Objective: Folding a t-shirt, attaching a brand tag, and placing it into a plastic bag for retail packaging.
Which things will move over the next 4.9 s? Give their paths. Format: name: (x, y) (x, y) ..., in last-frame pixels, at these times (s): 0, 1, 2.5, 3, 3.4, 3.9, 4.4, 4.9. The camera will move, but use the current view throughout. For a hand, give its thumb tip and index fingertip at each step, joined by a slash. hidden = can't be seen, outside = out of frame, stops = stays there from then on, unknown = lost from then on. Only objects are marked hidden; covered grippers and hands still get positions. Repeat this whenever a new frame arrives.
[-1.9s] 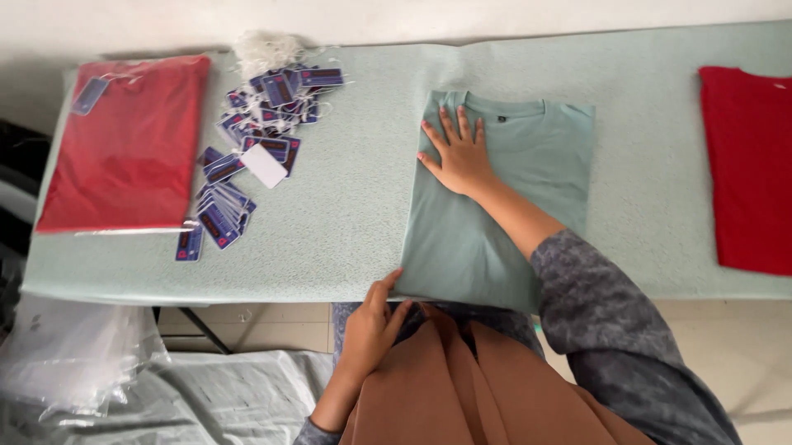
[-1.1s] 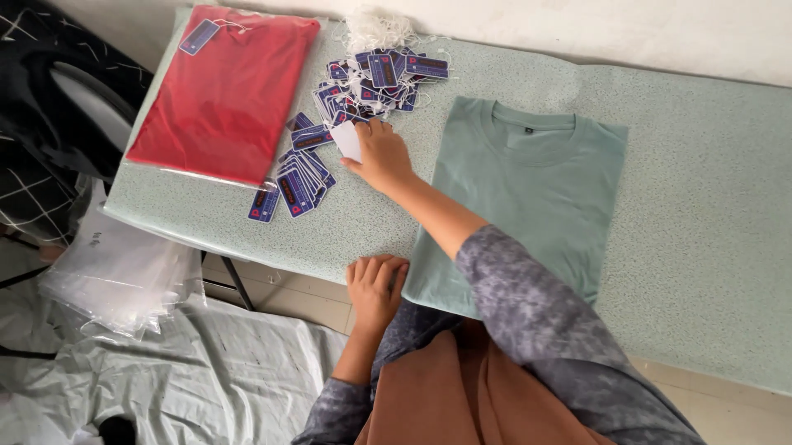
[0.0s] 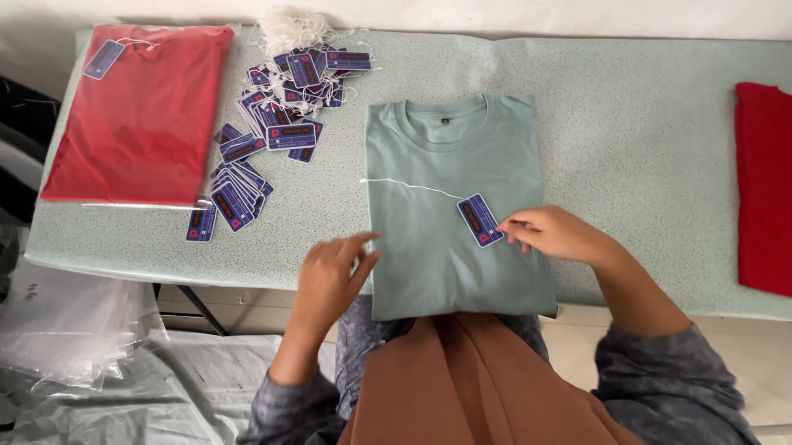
blue brand tag with white back and string: (480, 220) (474, 248) (465, 258) (471, 202) (451, 166) (453, 163) stops
left hand: (377, 253)/(376, 238) (348, 186)/(350, 181) (448, 245)/(449, 235) (441, 186)/(449, 183) (422, 150)/(429, 142) (441, 128)/(433, 124) stops
right hand: (510, 229)/(503, 238) (476, 227)/(468, 219) (471, 218)/(465, 212) (516, 96)/(506, 100) (486, 84)/(487, 87) (455, 121)/(461, 115) (454, 124)/(459, 118) (449, 121)/(454, 114)

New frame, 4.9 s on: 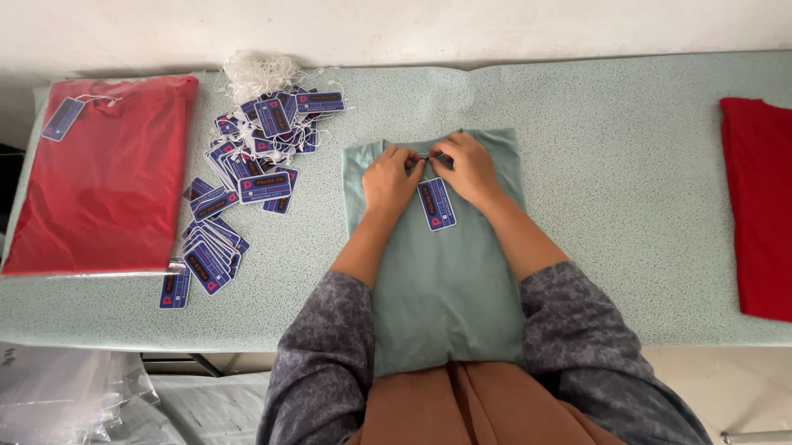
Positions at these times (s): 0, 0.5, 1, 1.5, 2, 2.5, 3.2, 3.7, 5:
left hand: (422, 164)/(415, 163) (417, 165)/(414, 160) (417, 166)/(413, 161) (416, 166)/(413, 163) (406, 166)/(406, 157) (415, 158)/(415, 153) (411, 159)/(414, 149) (421, 159)/(419, 146) (425, 162)/(423, 148)
right hand: (430, 161)/(434, 154) (431, 163)/(436, 155) (432, 164)/(435, 154) (429, 164)/(435, 160) (419, 179)/(421, 172) (415, 182)/(420, 177) (423, 155)/(422, 143) stops

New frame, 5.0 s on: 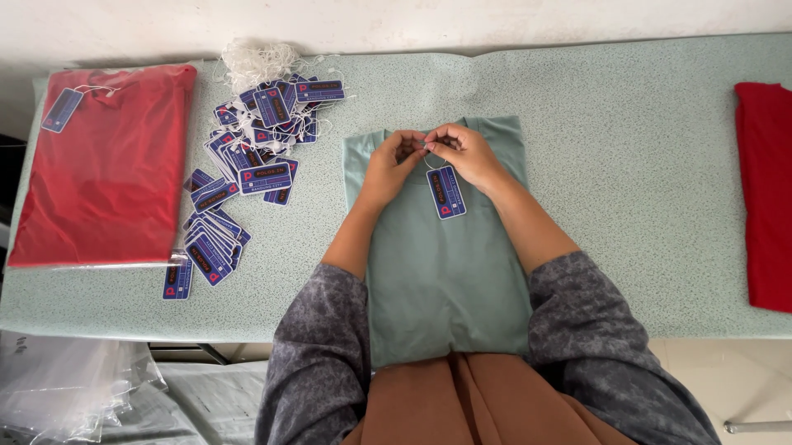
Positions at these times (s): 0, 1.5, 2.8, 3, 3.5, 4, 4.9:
light green folded t-shirt: (442, 241) (442, 241) (452, 225) (466, 202) (481, 203) stops
blue brand tag with white back and string: (445, 192) (445, 220) (478, 187) stops
left hand: (427, 152)/(424, 138) (420, 169)/(418, 161) (449, 295)/(422, 246) (460, 271)/(439, 221) (374, 338)/(344, 301) (277, 371)/(265, 373) (92, 366)/(93, 364)
right hand: (426, 147)/(426, 138) (441, 202)/(457, 202) (481, 281)/(488, 236) (498, 260)/(509, 213) (554, 273)/(579, 239) (348, 368)/(322, 337) (317, 336)/(300, 322)

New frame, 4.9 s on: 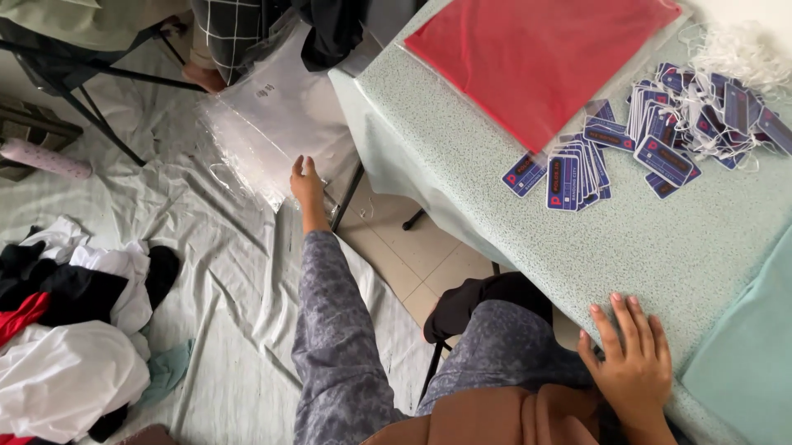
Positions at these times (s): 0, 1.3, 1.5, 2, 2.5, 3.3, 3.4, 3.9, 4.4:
light green folded t-shirt: (749, 358) (749, 358) (749, 358) (749, 358) (749, 358) (770, 332) (766, 327) outside outside
clear plastic bag: (278, 124) outside outside (746, 303) (690, 272) (742, 287) (745, 286) (755, 303) (657, 264)
left hand: (307, 157)/(301, 155) outside outside (573, 243)/(549, 271) (655, 324)/(668, 297) (752, 427)/(769, 376) (752, 424)/(766, 372) outside/(790, 410) (720, 374)/(709, 366)
right hand: (585, 328)/(596, 307) outside outside outside (742, 390)/(758, 374) outside outside outside outside

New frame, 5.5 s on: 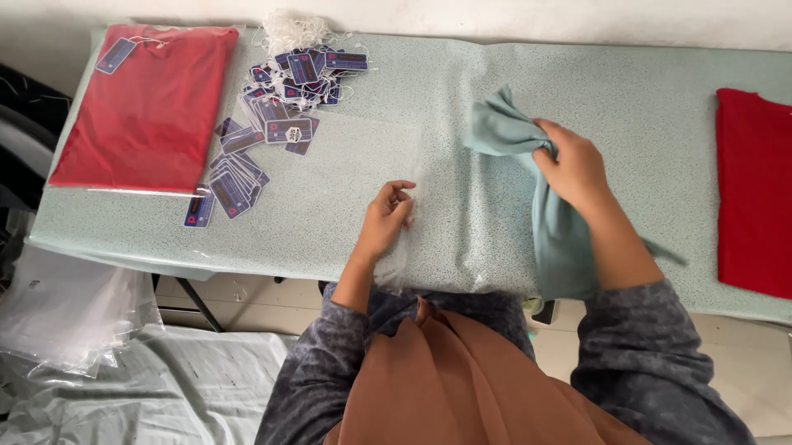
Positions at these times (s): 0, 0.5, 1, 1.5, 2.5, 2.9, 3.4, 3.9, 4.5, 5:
light green folded t-shirt: (557, 198) (532, 217) (531, 238) (516, 249) (499, 232) (492, 234) (486, 224) (489, 226) stops
left hand: (408, 205)/(411, 188) (397, 195)/(397, 181) (395, 196)/(386, 175) (408, 203)/(402, 179) (433, 206)/(431, 180) (376, 305)/(376, 289) (405, 294)/(405, 288) (393, 281)/(409, 297) (420, 289)/(431, 302) (427, 284)/(445, 309)
right hand: (537, 151)/(535, 121) (486, 188)/(472, 164) (444, 220)/(435, 208) (438, 242)/(433, 231) (417, 145)/(429, 142) (431, 177)/(424, 153) (418, 217)/(409, 181) (409, 303)/(406, 284) (560, 163)/(557, 147) (585, 213)/(590, 200)

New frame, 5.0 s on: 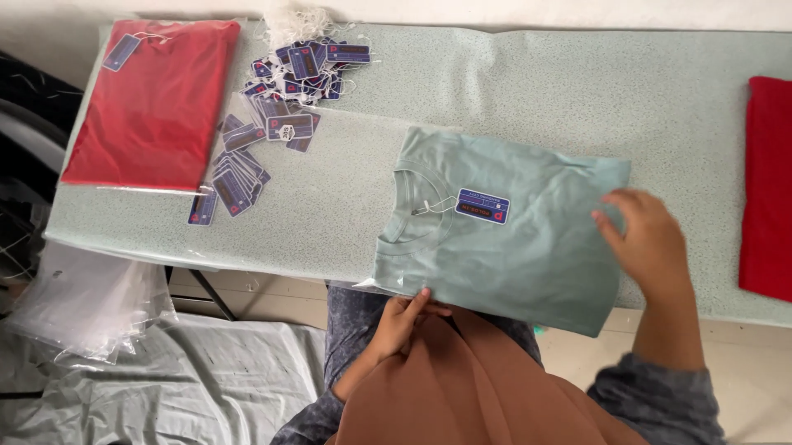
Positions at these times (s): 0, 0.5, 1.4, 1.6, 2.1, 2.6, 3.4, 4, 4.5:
light green folded t-shirt: (501, 226) (503, 224) (424, 220) (482, 222) (524, 224) (493, 195) (487, 191) (443, 154) (436, 147)
clear plastic bag: (328, 195) (332, 201) (341, 204) (383, 190) (443, 156) (434, 152) stops
left hand: (429, 287)/(448, 312) (452, 265)/(439, 219) (445, 260)/(452, 224) (494, 286)/(515, 256) (499, 274)/(520, 252) (491, 254)/(510, 225) (485, 260)/(504, 234) (486, 258)/(506, 234) (494, 271)/(492, 225)
right hand: (598, 216)/(605, 201) (493, 248)/(486, 202) (410, 235)/(400, 197) (466, 237)/(464, 194) (490, 249)/(488, 207) (437, 195)/(445, 144) (452, 230)/(436, 199) (447, 229)/(438, 184) (441, 220)/(437, 176)

